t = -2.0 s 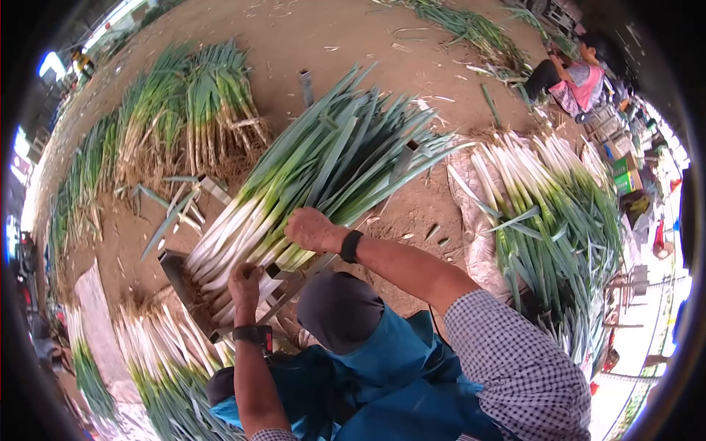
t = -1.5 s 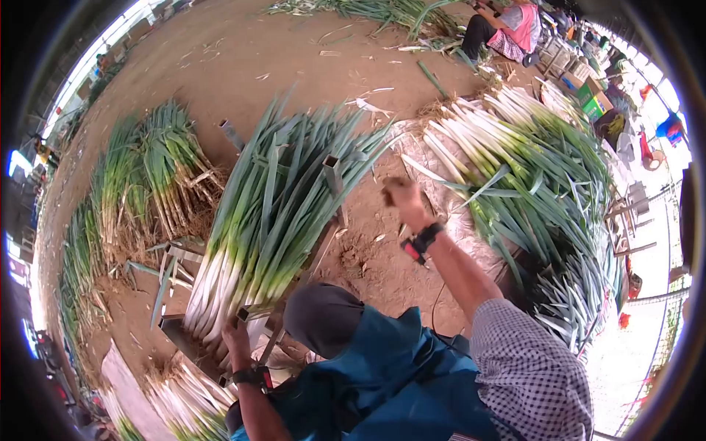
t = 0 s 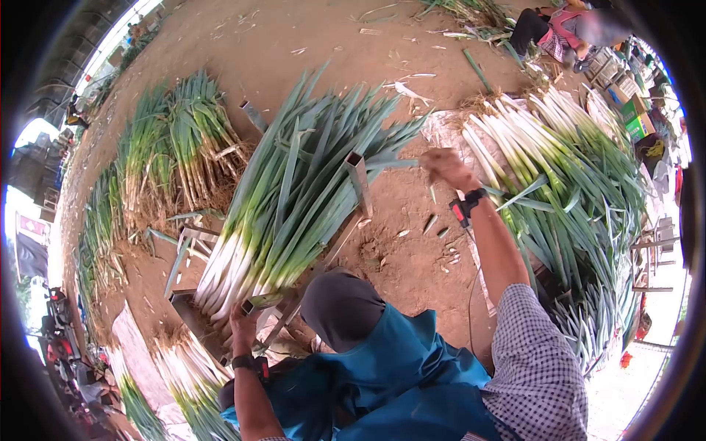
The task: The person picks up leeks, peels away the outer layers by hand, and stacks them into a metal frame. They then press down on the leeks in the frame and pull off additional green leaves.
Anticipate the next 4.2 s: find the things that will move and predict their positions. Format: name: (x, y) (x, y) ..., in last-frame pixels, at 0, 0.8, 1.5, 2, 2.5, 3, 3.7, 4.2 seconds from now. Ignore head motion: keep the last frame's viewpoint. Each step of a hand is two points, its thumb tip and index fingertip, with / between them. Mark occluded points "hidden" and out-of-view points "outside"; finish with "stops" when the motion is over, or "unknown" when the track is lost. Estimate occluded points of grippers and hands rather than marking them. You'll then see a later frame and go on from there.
long loose green leek leaf: (293, 154) (286, 145) (418, 69) (486, 73) (136, 137) hidden hidden hidden
right hand: (430, 163)/(427, 161) (301, 155)/(296, 149) (477, 55)/(475, 49) (578, 58)/(573, 40) (177, 76)/(184, 59) (288, 146)/(292, 138) (253, 44)/(255, 36) (242, 282)/(242, 278)

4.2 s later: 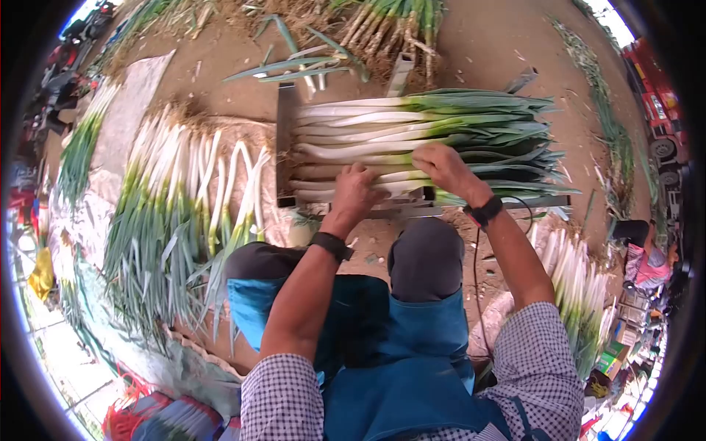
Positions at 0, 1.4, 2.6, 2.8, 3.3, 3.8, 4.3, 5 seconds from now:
single leek with bent root end: (244, 218) (244, 218) (244, 218) (244, 218) (245, 223) (197, 209) (287, 164) (629, 67)

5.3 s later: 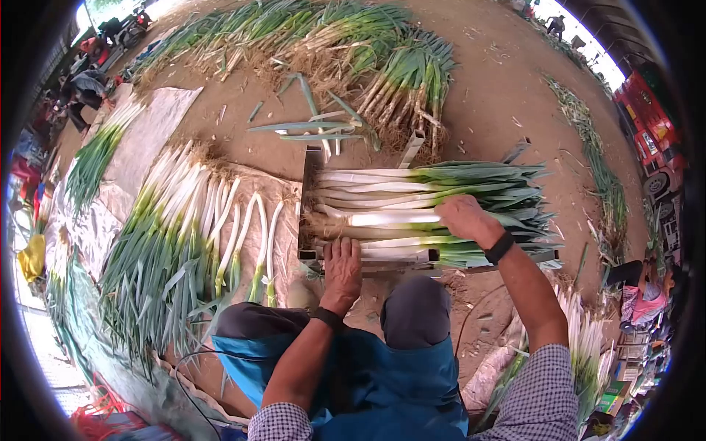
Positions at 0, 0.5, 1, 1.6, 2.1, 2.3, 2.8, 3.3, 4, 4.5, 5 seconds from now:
single leek with bent root end: (443, 216) (426, 225) (424, 239) (423, 238) (424, 237) (424, 237) (424, 237) (424, 237) hidden hidden hidden
pair of peeled leeks with curved stalks: (265, 278) (265, 278) (265, 278) (265, 278) (265, 278) (264, 274) (247, 276) (209, 299) (269, 308) (680, 230) (621, 192)
left hand: (355, 260)/(355, 241) (362, 249)/(351, 226) (357, 236)/(351, 235) (341, 225)/(327, 208) (244, 270)/(241, 268) (266, 265)/(254, 261) (254, 277)/(249, 272) (225, 296)/(215, 289) (270, 291)/(268, 276) (388, 305)/(398, 265) (375, 314)/(374, 298)
right hand: (443, 221)/(447, 218) (415, 229)/(418, 223) (411, 236)/(417, 236) (413, 242)/(414, 239) (409, 239)/(408, 235) (408, 239)/(407, 234) (407, 239)/(407, 234) (301, 251)/(305, 244) (313, 282)/(309, 257) unknown

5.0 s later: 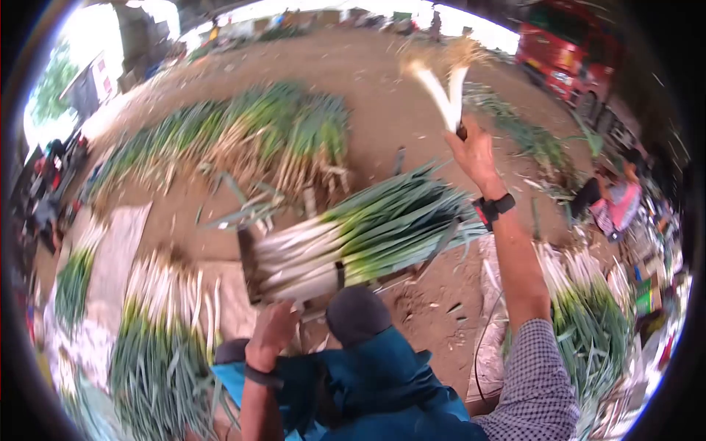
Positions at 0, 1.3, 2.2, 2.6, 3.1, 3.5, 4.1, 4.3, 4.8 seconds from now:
pair of peeled leeks with curved stalks: (461, 135) (333, 244) (348, 237) stops
torn leek leaf with pale base: hidden hidden hidden hidden hidden (361, 215) (330, 204) (299, 133) hidden
left hand: (298, 314)/(294, 304) (295, 271)/(289, 261) stops
right hand: (445, 135)/(457, 128) (312, 265)/(313, 258) (385, 205)/(387, 201) (385, 193)/(391, 197) (381, 227)/(386, 225) (341, 242)/(347, 240) (337, 204)/(337, 199) (281, 142)/(279, 137) (346, 230)/(348, 227)

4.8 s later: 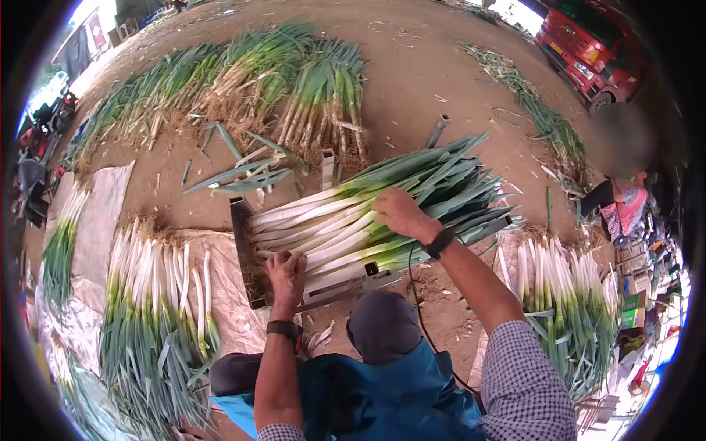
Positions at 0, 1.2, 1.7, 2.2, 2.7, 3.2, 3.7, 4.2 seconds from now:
pair of peeled leeks with curved stalks: (375, 218) (364, 232) (367, 238) (365, 234) stops
left hand: (304, 260)/(302, 254) (299, 264)/(296, 258) (302, 269)/(300, 265) (301, 270)/(300, 267) (301, 263)/(298, 256) (312, 252)/(300, 243) (312, 250)/(297, 240) (150, 285)/(146, 271)
right hand: (376, 215)/(378, 211) (365, 239)/(365, 232) (364, 247)/(366, 242) (357, 252)/(362, 247) (356, 259)/(349, 249) (342, 227)/(339, 213) (340, 238)/(342, 214) (340, 239)/(341, 213)

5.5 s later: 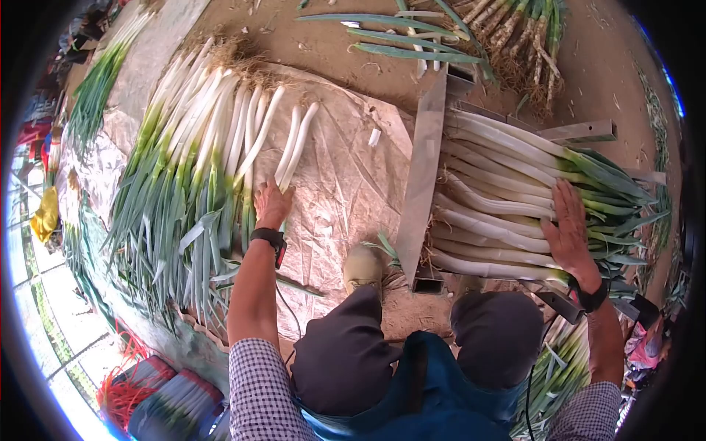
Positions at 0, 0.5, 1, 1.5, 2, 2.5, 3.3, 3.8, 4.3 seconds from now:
pair of peeled white-stalked leeks: (274, 198) (281, 225) (236, 282) hidden hidden hidden (603, 231) (587, 219) (597, 233)
left hand: (286, 192)/(272, 182) (293, 223)/(278, 205) (246, 286)/(223, 260) outside/(608, 431) unknown
right hand: (548, 223)/(556, 186) (544, 223)/(558, 187) (590, 241)/(587, 226) unknown

